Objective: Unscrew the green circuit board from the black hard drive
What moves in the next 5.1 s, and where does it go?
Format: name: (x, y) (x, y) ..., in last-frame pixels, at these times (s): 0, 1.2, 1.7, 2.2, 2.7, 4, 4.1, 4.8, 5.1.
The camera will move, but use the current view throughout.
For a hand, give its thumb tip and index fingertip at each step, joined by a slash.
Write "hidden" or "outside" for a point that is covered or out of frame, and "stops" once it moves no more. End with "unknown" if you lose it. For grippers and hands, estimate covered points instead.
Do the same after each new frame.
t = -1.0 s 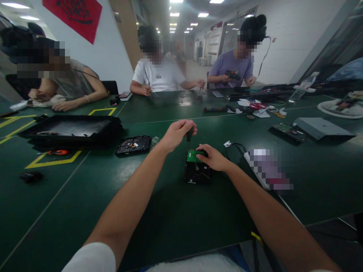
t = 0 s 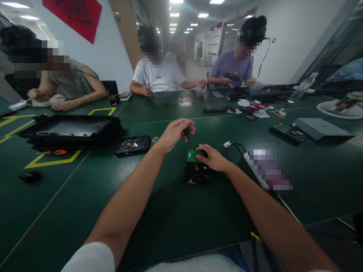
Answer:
left hand: (190, 122)/(194, 125) (193, 123)/(192, 126) (194, 123)/(193, 129) (180, 113)/(192, 129) (191, 123)/(195, 128) (196, 126)/(190, 129) (197, 126)/(191, 129) (198, 126)/(194, 127) (193, 121)/(191, 126)

